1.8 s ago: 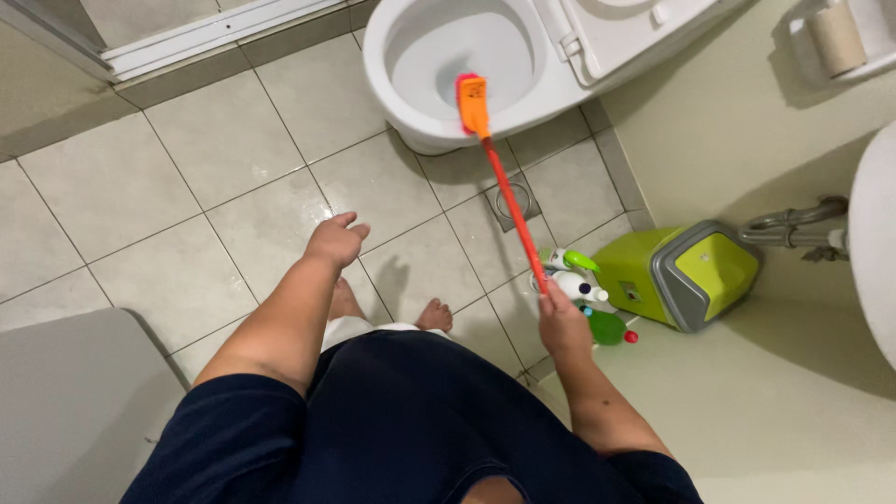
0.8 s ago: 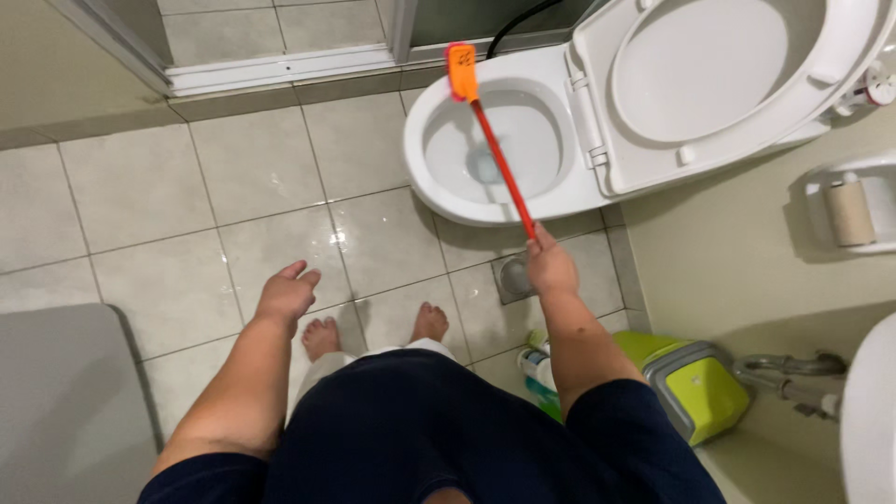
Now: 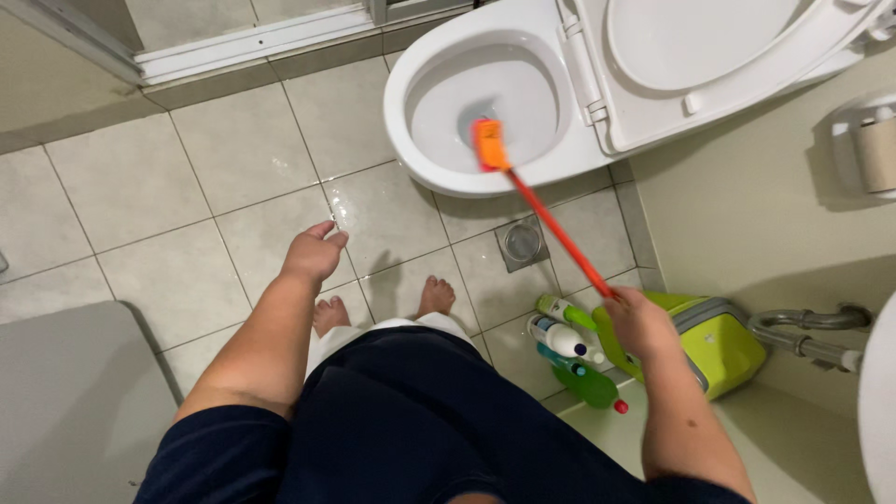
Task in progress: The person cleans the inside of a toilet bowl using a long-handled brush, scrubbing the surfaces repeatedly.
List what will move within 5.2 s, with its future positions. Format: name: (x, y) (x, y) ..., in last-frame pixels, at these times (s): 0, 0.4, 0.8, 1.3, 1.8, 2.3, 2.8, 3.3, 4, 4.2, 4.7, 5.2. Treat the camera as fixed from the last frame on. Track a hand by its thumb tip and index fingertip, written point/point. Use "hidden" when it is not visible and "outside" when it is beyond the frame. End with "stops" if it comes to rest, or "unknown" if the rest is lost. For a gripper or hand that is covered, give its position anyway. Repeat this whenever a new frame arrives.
orange and red long-handled toilet brush: (550, 223) (479, 196) (464, 211) (461, 190) (449, 171) (600, 125) (613, 173) (577, 206) (479, 193) (469, 172) (458, 195) (468, 194)
left hand: (345, 233)/(332, 222) (305, 266)/(289, 256) (310, 259)/(294, 248) (295, 272)/(280, 260) (285, 272)/(266, 260) (293, 279)/(279, 269) (316, 275)/(302, 264) (322, 278)/(308, 267) (317, 286)/(301, 276) (317, 286)/(302, 275) (334, 266)/(318, 254) (335, 224)/(321, 217)
right hand: (607, 301)/(613, 290) (521, 270)/(515, 264) (496, 275)/(490, 281) (484, 245)/(475, 251) (463, 233)/(452, 231) (645, 202)/(647, 190) (676, 233)/(668, 224) (647, 255)/(649, 246) (524, 234)/(514, 240) (504, 217)/(495, 222) (494, 233)/(485, 232) (484, 236)/(477, 237)

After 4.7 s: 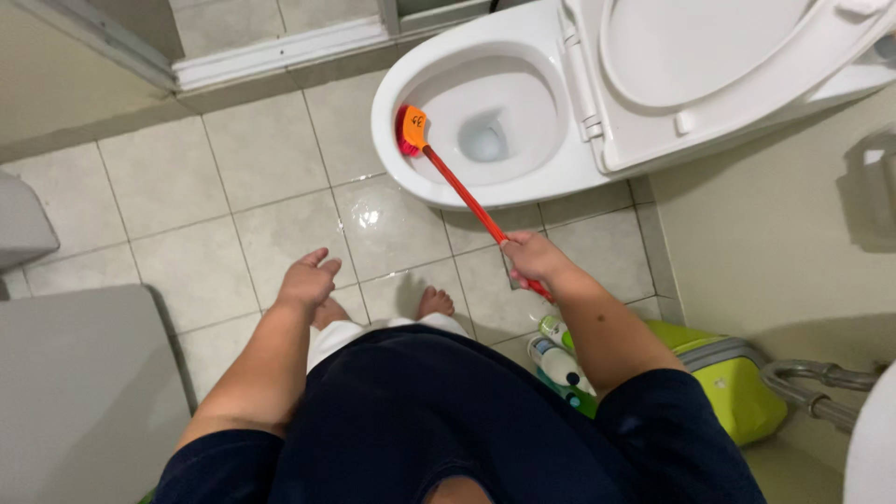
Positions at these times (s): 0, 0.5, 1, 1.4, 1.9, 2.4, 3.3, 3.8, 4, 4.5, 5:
orange and red long-handled toilet brush: (469, 202) (478, 201) (490, 159) (493, 176) (561, 129) (592, 140) (572, 170) (541, 197) (528, 177) (510, 193) (582, 167)
left hand: (339, 263)/(327, 250) (345, 222)/(335, 214) (329, 197)/(322, 188) (340, 195)/(335, 188) (355, 207)/(349, 203) (366, 211)/(359, 207) (363, 212)/(357, 207) (366, 215)/(359, 211) (370, 216)/(364, 212) (369, 220)/(361, 214) (361, 228)/(354, 223)
right hand: (502, 243)/(495, 242) (491, 246)/(484, 246) (481, 200)/(482, 201) (493, 227)/(494, 222) (603, 198)/(597, 184) (644, 188)/(630, 179) (640, 184)/(646, 183) (588, 240)/(587, 235) (571, 234)/(569, 229) (545, 258)/(544, 248) (634, 211)/(626, 199)

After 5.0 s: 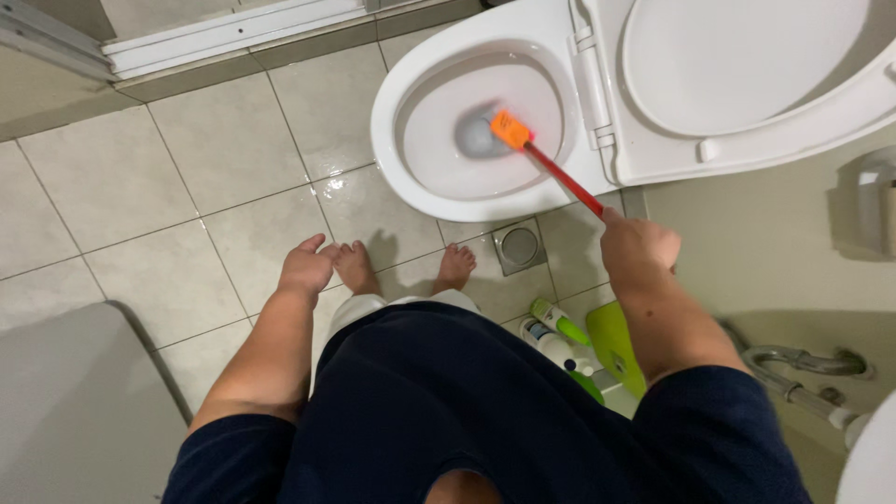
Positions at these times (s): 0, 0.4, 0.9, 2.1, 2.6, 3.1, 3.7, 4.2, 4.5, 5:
orange and red long-handled toilet brush: (567, 182) (526, 205) (480, 207) (532, 162) (568, 184) (561, 168) (506, 182) (470, 200) (482, 238) (494, 243)
left hand: (335, 247)/(322, 238) (335, 250)/(322, 242) (336, 246)/(322, 237) (342, 239)/(327, 229) (342, 241)/(328, 233) (330, 247)/(317, 242) (317, 238)/(309, 232) (319, 227)/(310, 215) (329, 238)/(318, 222) (488, 297)/(488, 309)
right hand: (619, 232)/(608, 215) (552, 249)/(549, 235) (493, 270)/(497, 251) (555, 234)/(561, 214) (623, 224)/(611, 214) (612, 211)/(611, 202) (548, 224)/(541, 217) (516, 273)/(513, 246) (511, 326)/(518, 304) (489, 330)/(493, 307)

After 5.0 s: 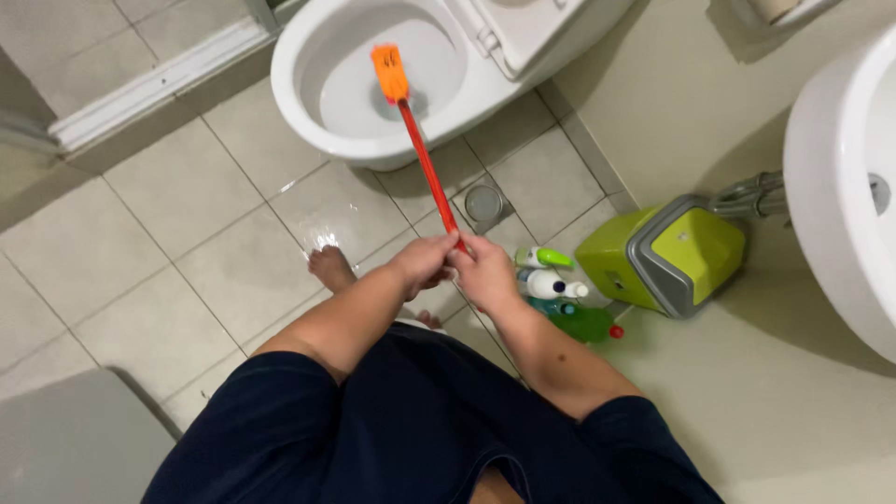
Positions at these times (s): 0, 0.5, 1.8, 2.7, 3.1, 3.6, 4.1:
orange and red long-handled toilet brush: (427, 167) (427, 156) (281, 168) (287, 105) (384, 39) (295, 83) (295, 85)
left hand: (453, 235)/(461, 251) (444, 218)/(448, 225) (270, 238)/(264, 218) (301, 165)/(294, 151) (385, 101)/(379, 100) (305, 141)/(291, 134) (304, 146)/(302, 132)
right hand: (453, 254)/(454, 235) (457, 240)/(464, 217) (393, 169)/(408, 145) (484, 75)/(490, 57) (494, 103)/(500, 86) (460, 60)/(463, 37) (431, 81)/(436, 54)

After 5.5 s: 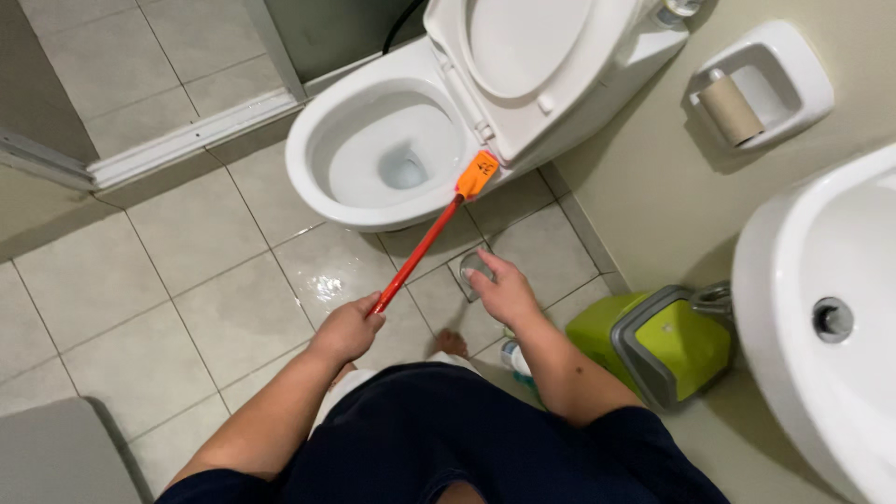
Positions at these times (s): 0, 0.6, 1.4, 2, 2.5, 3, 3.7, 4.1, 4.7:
orange and red long-handled toilet brush: (417, 253) (312, 288) (340, 168) (359, 147) (374, 158) (345, 170) (446, 128) (407, 152) (452, 135)
left hand: (384, 317)/(380, 292) (300, 359)/(296, 340) (326, 223)/(330, 208) (360, 207)/(354, 195) (385, 211)/(373, 200) (362, 222)/(356, 211) (368, 224)/(361, 220) (367, 222)/(358, 217) (357, 218)/(350, 216)
right hand: (469, 274)/(480, 250) (457, 262)/(465, 239) (427, 271)/(444, 250) (444, 209)/(451, 190) (426, 220)/(429, 206) (364, 224)/(360, 231) (465, 191)/(480, 175) (436, 217)/(439, 200) (472, 210)/(483, 192)

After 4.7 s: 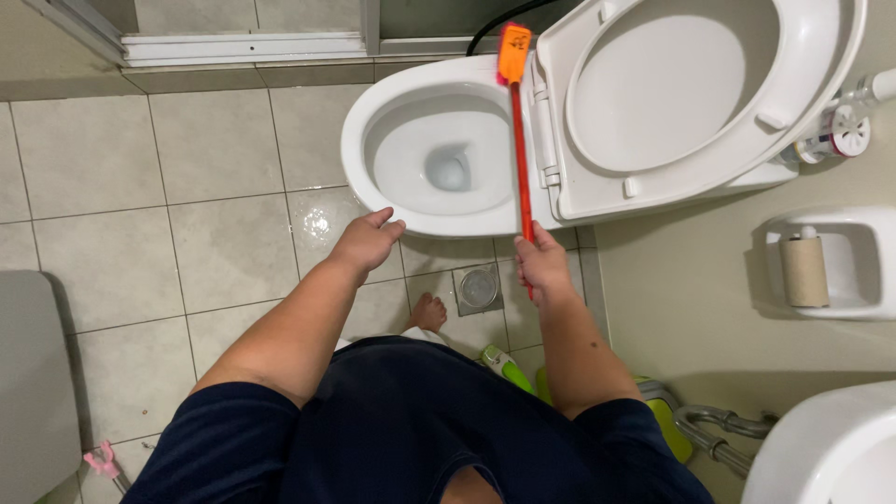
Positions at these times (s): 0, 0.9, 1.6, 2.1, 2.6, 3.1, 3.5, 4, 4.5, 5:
orange and red long-handled toilet brush: (521, 155) (508, 145) (494, 148) (509, 146) (427, 152) (506, 146) (486, 159) (457, 164) (416, 167) (465, 142)
left hand: (402, 223)/(390, 210) (387, 227)/(375, 213) (397, 240)/(391, 210) (368, 258)/(366, 226) (365, 253)/(362, 221) (365, 252)/(362, 220) (376, 253)/(374, 221) (375, 257)/(373, 224) (366, 261)/(360, 230) (359, 255)/(353, 225)
right hand: (517, 242)/(530, 222) (509, 224)/(520, 209) (496, 230)/(507, 213) (514, 223)/(526, 210) (469, 236)/(476, 216) (505, 221)/(517, 208) (495, 242)/(503, 227) (485, 252)/(493, 234) (459, 253)/(463, 231) (487, 217)/(499, 198)

